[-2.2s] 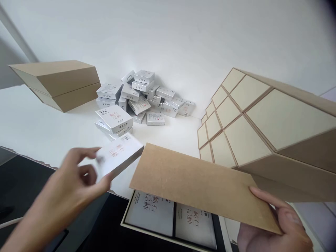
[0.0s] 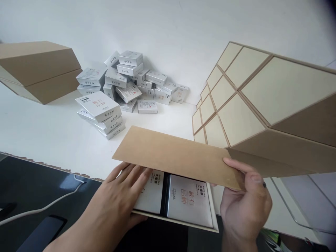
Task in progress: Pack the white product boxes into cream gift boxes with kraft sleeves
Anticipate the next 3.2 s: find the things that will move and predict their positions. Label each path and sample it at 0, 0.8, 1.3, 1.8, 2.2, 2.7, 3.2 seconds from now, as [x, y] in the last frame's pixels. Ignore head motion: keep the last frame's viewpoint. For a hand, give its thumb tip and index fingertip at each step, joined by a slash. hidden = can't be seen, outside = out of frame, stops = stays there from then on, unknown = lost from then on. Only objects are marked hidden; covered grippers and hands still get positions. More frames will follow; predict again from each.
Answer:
cream gift box with kraft cover: [172, 176] [169, 151] [169, 154] [170, 148] [167, 144] stops
white product box: [189, 200] [183, 171] [179, 173] [175, 169] [173, 170] stops
left hand: [142, 208]/[151, 168] [157, 179]/[172, 158] [158, 181]/[170, 162] [162, 181]/[169, 151] [159, 181]/[164, 150] [161, 181]/[164, 156] [162, 181]/[162, 159]
right hand: [250, 174]/[226, 165] [183, 175]/[208, 145] [170, 196]/[166, 162] [170, 184]/[164, 166] [165, 185]/[170, 178] [165, 187]/[174, 184] [163, 190]/[177, 188]

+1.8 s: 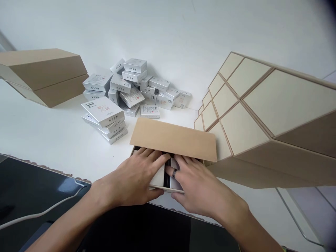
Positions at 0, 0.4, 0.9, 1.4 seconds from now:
cream gift box with kraft cover: [172, 154] [169, 150] stops
left hand: [164, 189]/[171, 158] [162, 189]/[166, 156] [163, 188]/[166, 162] [164, 189]/[165, 166]
right hand: [172, 192]/[166, 172] [167, 193]/[172, 186] [168, 195]/[176, 192] [165, 198]/[180, 197]

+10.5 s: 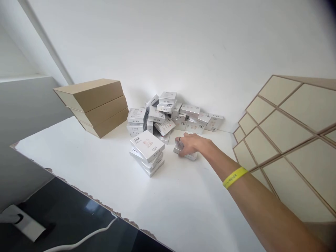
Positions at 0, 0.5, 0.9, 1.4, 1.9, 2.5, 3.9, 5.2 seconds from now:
white product box: [185, 150] [190, 167] [190, 170] [188, 177] stops
white product box: [190, 110] [190, 110] [190, 110] [190, 110] [190, 110] [189, 112] [220, 147] [214, 157]
white product box: [204, 118] [204, 118] [204, 118] [201, 117] [195, 117] [190, 116] [215, 153] [187, 178]
right hand: [176, 144]/[178, 139] [192, 173]/[202, 155] [193, 169]/[198, 152] [194, 121]/[207, 111] [190, 123]/[201, 108] [191, 119]/[195, 111] [211, 156]/[223, 151] [205, 166]/[222, 154]

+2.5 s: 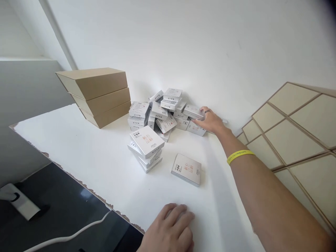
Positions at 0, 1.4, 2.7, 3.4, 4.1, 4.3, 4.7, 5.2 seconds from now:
white product box: [186, 169] [186, 169] [186, 169] [186, 169] [186, 169] [186, 169] [182, 183] [185, 186]
white product box: [194, 111] [221, 150] [213, 159] [194, 167] [192, 169] [191, 169] [189, 166] [188, 166]
white product box: [193, 115] [215, 156] [184, 179] [184, 179] [184, 179] [184, 179] [182, 176] [184, 178]
left hand: [192, 230]/[186, 236] [187, 237]/[188, 241] [187, 236]/[188, 239] [187, 237]/[189, 241] [187, 238]/[189, 241] [187, 239]/[189, 241] [187, 238]/[190, 241] [179, 179]/[167, 160]
right hand: [194, 120]/[200, 111] [210, 159]/[223, 156] [204, 169]/[223, 159] [190, 179]/[196, 165] [194, 185]/[195, 165] [192, 183]/[194, 164] [188, 186]/[204, 156] [189, 192]/[208, 165]

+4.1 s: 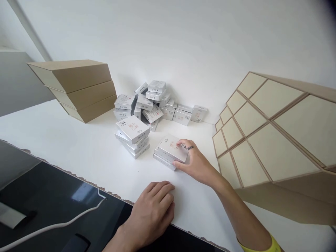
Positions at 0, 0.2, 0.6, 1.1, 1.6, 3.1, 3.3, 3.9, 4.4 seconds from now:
white product box: [164, 161] [164, 161] [165, 159] [168, 161] [171, 165] stops
white product box: [166, 156] [166, 156] [166, 154] [168, 156] [172, 160] stops
left hand: [171, 202]/[173, 204] [171, 202]/[173, 204] [171, 202]/[173, 203] [163, 157]/[152, 143] [165, 151]/[161, 146] [166, 159]/[160, 147] [168, 161]/[160, 148] [162, 172]/[155, 159] [164, 178]/[162, 169]
right hand: [176, 161]/[177, 146] [175, 159]/[176, 144] [172, 162]/[185, 138] [173, 167]/[189, 145] [174, 172]/[186, 154] [183, 165]/[187, 154] [183, 167]/[187, 156] [200, 131]/[200, 119] [185, 115]/[189, 114]

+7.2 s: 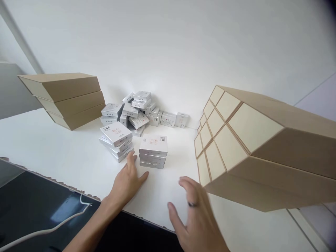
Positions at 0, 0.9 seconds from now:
left hand: [146, 170]/[134, 152] [135, 181]/[131, 167]

